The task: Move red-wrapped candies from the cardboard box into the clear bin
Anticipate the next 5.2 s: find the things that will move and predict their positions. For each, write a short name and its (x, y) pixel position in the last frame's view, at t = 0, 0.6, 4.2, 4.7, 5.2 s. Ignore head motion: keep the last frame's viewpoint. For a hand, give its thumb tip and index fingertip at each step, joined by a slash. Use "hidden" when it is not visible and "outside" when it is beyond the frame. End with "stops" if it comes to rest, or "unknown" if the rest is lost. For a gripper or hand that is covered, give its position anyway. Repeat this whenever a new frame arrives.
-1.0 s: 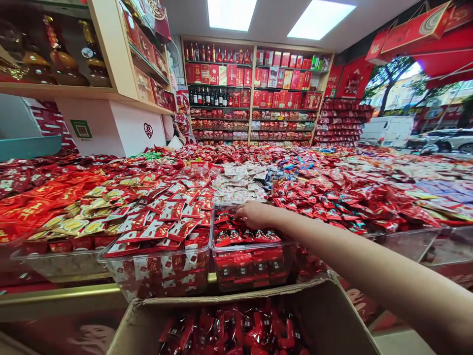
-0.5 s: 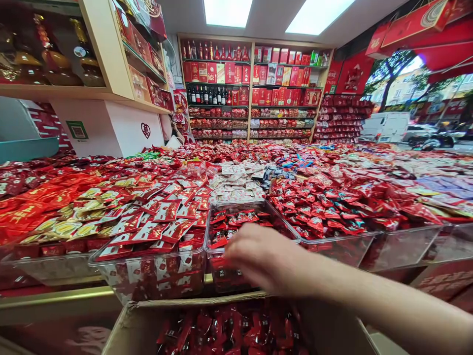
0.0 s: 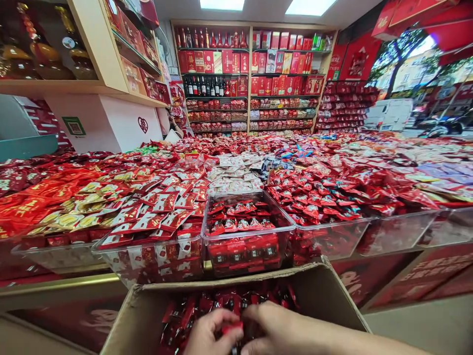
red-wrapped candy: (232, 328) (232, 312) hidden hidden hidden
right hand: (246, 352)/(247, 337) (229, 345)/(245, 340) (227, 296)/(222, 292) outside outside

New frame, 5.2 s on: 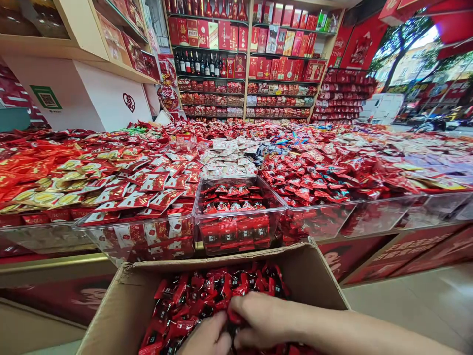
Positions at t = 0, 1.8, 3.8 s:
red-wrapped candy: (234, 318) (217, 197) hidden
right hand: (240, 347)/(239, 328) (221, 204)/(223, 202) outside/(230, 336)

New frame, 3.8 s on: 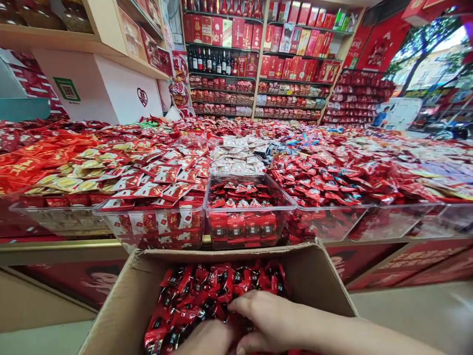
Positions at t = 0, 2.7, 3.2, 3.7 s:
right hand: outside/(234, 325) (232, 215)/(234, 213) (242, 337)/(237, 339) outside/(270, 343)

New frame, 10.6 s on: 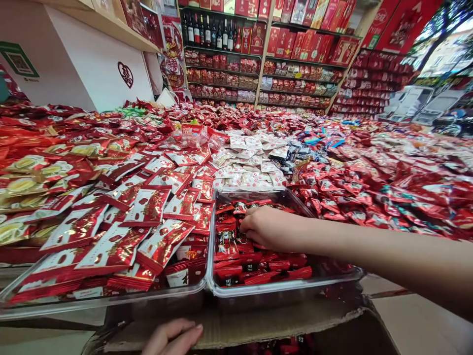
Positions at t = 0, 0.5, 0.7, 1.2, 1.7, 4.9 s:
red-wrapped candy: hidden hidden hidden outside outside (259, 278)
right hand: (251, 234)/(246, 240) (296, 338)/(275, 331) outside outside outside (268, 265)/(267, 272)

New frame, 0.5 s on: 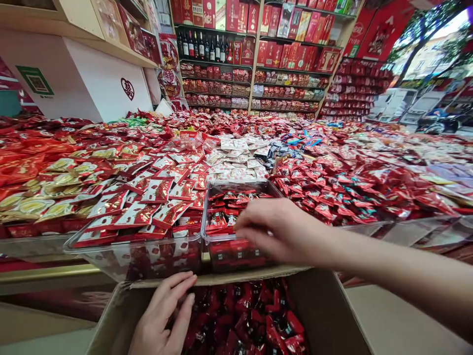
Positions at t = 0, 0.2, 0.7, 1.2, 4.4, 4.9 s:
red-wrapped candy: hidden hidden (236, 348) (235, 330) (240, 241) hidden
left hand: (191, 304)/(198, 283) (215, 332)/(229, 321) (233, 344)/(235, 314) (245, 351)/(234, 295) unknown
right hand: (246, 245)/(238, 248) outside outside (241, 325)/(243, 333) (247, 232)/(245, 237) outside

